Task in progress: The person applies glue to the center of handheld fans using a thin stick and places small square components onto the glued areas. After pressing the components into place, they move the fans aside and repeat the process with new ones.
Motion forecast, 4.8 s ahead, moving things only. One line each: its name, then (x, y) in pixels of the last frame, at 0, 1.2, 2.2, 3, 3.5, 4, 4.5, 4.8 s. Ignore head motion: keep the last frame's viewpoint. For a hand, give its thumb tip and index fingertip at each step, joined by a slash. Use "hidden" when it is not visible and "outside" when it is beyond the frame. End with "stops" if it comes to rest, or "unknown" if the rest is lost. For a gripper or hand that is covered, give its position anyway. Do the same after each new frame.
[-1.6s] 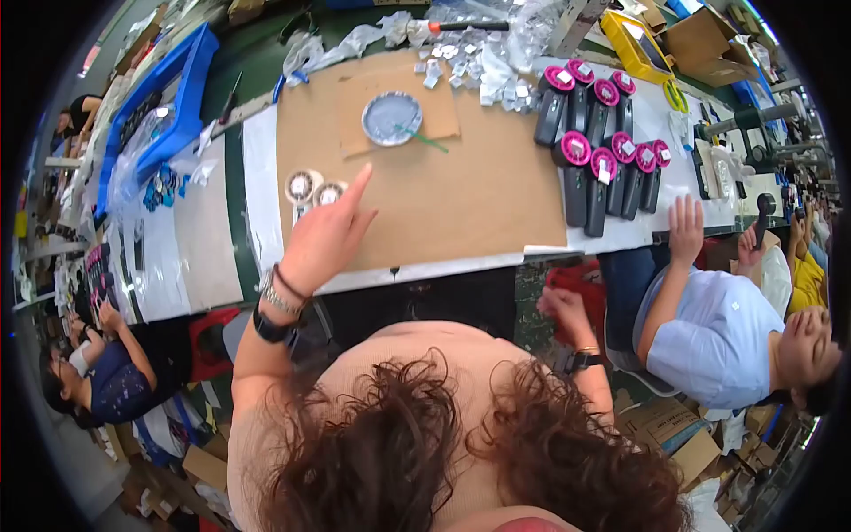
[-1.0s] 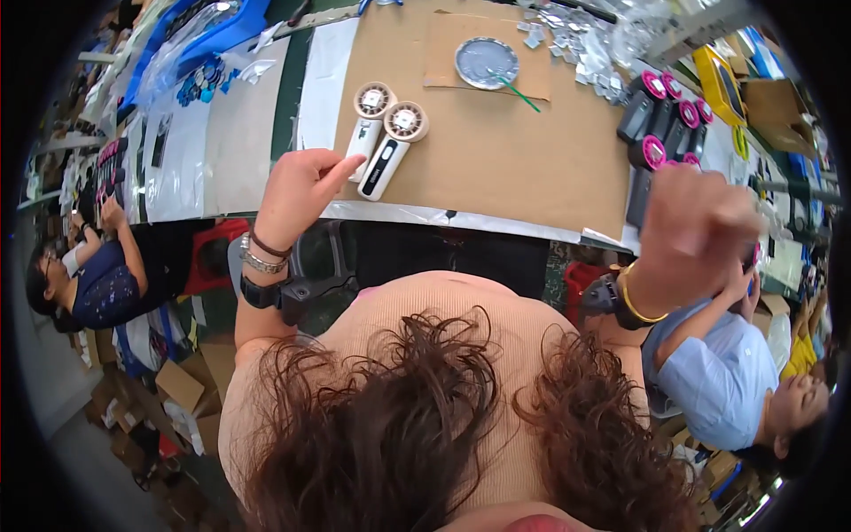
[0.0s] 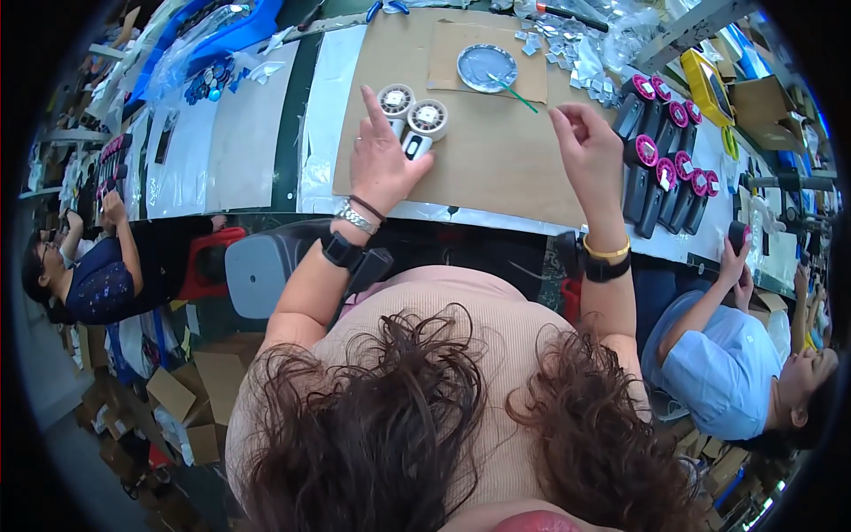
thin green stick: (515, 94) (525, 76) (512, 81) (533, 66) (537, 73) (540, 73) (537, 81) (545, 77)
white handheld fan with black panel: (419, 140) (419, 140) (453, 142) (481, 138) (485, 139) (487, 145) stops
left hand: (428, 152)/(362, 86) (453, 172)/(392, 93) (453, 154)/(449, 79) (475, 139)/(472, 81) (473, 133)/(471, 101) (473, 137)/(470, 108) stops
right hand: (552, 114)/(559, 110) (541, 84)/(547, 81) (530, 86)/(532, 89) (554, 75)/(550, 77) (560, 77)/(557, 79) (563, 86)/(555, 87) (559, 92)/(554, 94) (568, 91)/(560, 92)

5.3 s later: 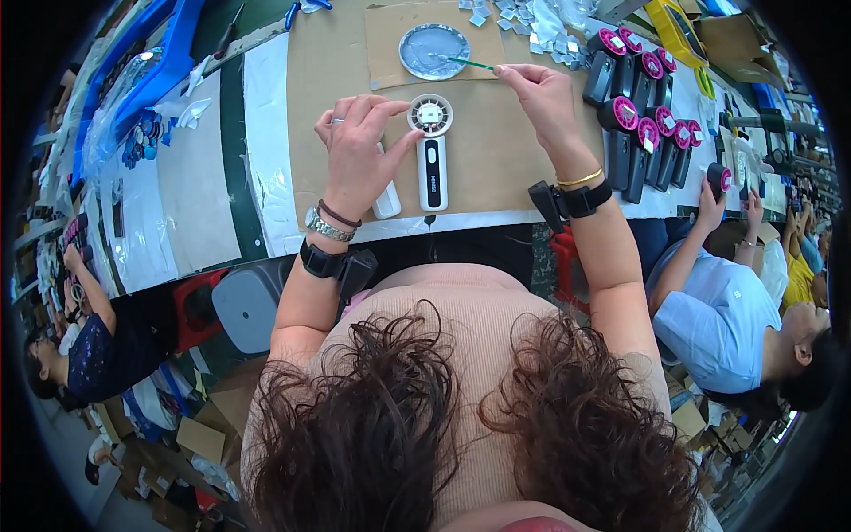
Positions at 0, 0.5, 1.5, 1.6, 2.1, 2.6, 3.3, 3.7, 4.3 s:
thin green stick: (473, 64) (481, 49) (493, 49) (489, 43) (477, 61) (472, 60) (471, 51) (474, 48) (469, 58)
right hand: (496, 65)/(494, 64) (510, 57)/(502, 57) (533, 63)/(517, 62) (528, 61)/(513, 59) (494, 66)/(497, 66) (493, 63)/(491, 64) (495, 55)/(491, 61) (502, 58)/(495, 61) (490, 61)/(488, 70)

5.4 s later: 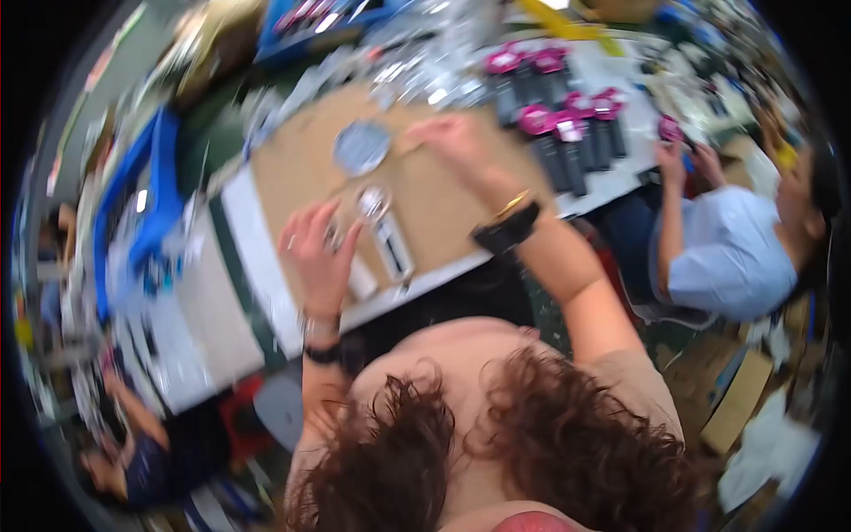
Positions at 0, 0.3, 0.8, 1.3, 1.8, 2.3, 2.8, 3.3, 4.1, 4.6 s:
thin green stick: (396, 137) (385, 127) (387, 146) (383, 130) (385, 131) (397, 183) (400, 198) (393, 212) (393, 216) (404, 210)
left hand: (358, 227)/(337, 205) (365, 236)/(343, 214) (368, 230)/(346, 210) (372, 227)/(350, 207) (371, 228)/(348, 207) (370, 229)/(346, 206) (370, 226)/(345, 198) (373, 224)/(353, 192) stops
right hand: (409, 128)/(406, 129) (405, 125)/(402, 128) (400, 139)/(405, 138) (406, 129)/(405, 130) (418, 128)/(409, 134) (435, 178)/(426, 183) (429, 200)/(426, 193) (428, 220)/(413, 209) (445, 232)/(412, 223) (430, 219)/(417, 208)

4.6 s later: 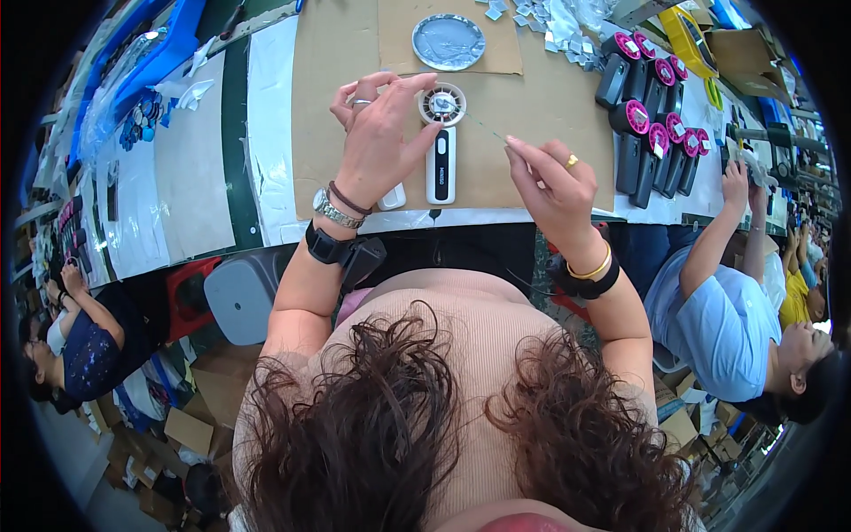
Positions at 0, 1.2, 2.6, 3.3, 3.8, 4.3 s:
thin green stick: (491, 130) (495, 58) (499, 41) (498, 56) (505, 28) (494, 55)
white handheld fan with exposed green circuit: (392, 197) (378, 146) (398, 136) stops
left hand: (437, 126)/(439, 81) (381, 132)/(364, 89) (404, 121)/(388, 75) (398, 123)/(382, 81) (398, 124)/(382, 83) unknown
right hand: (511, 154)/(509, 137) (512, 62)/(516, 61) (526, 50)/(515, 53) (524, 59)/(516, 61) (545, 44)/(532, 45) (512, 59)/(514, 58)

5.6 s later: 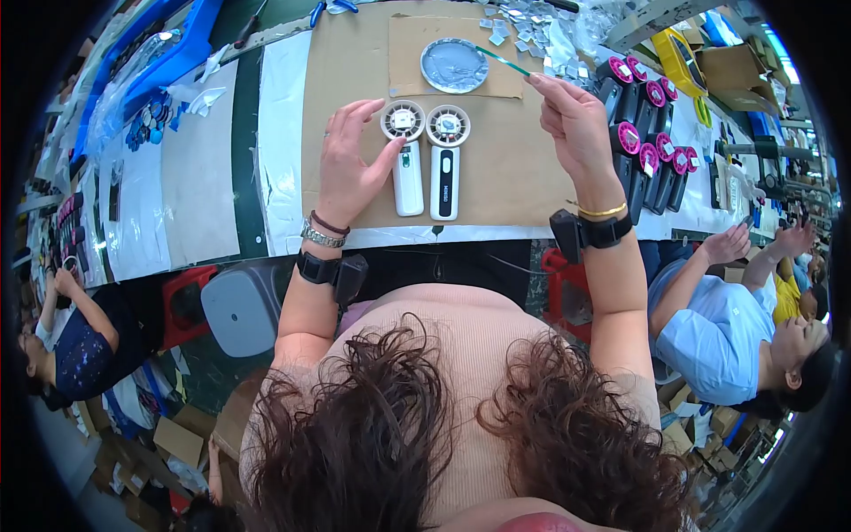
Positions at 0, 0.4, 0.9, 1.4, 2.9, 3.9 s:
thin green stick: (505, 63) (463, 105) (436, 134) (431, 142) (472, 82) (479, 97)
white handheld fan with exposed green circuit: (406, 154) (406, 154) (406, 154) (406, 154) (406, 154) (397, 133)
left hand: (399, 141)/(382, 102) (398, 142)/(382, 103) (397, 141)/(389, 99) (400, 140)/(391, 97) (392, 155)/(371, 170) (447, 168)/(413, 153)
right hand: (538, 78)/(525, 75) (504, 122)/(495, 115) (466, 155)/(460, 140) (470, 182)/(447, 158) (488, 108)/(485, 90) (544, 192)/(540, 174)

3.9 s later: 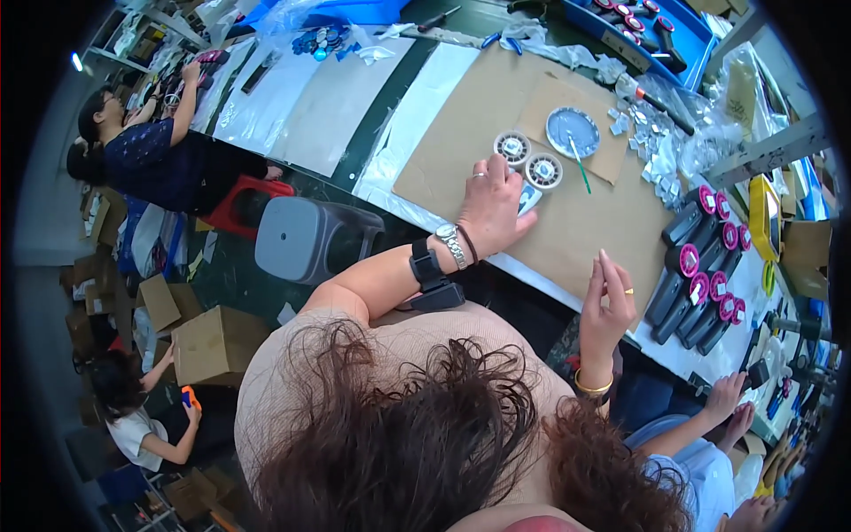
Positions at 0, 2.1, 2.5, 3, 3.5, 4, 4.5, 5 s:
white handheld fan with black panel: (533, 190) (361, 98) stops
white handheld fan with exposed green circuit: (507, 162) (340, 97) stops
black handheld fan with pink head: (673, 281) (673, 281) (673, 281) (670, 274) (592, 253) (504, 190) (508, 190) (497, 208)
black handheld fan with pink head: (683, 307) (683, 307) (683, 307) (682, 302) (621, 271) (533, 203) (538, 205) (526, 209)
left hand: (531, 214)/(511, 187) (145, 463)/(109, 477) (461, 123)/(481, 115) (515, 178)/(502, 197) (541, 222)/(542, 195) (514, 177)/(512, 136) (522, 184)/(531, 139) (529, 196)/(550, 182)
right hand: (597, 268)/(602, 249) outside (656, 299)/(666, 303) (653, 277)/(675, 295) (580, 279)/(611, 266) (495, 222)/(523, 200) (591, 193)/(606, 185) (585, 173)/(594, 168)

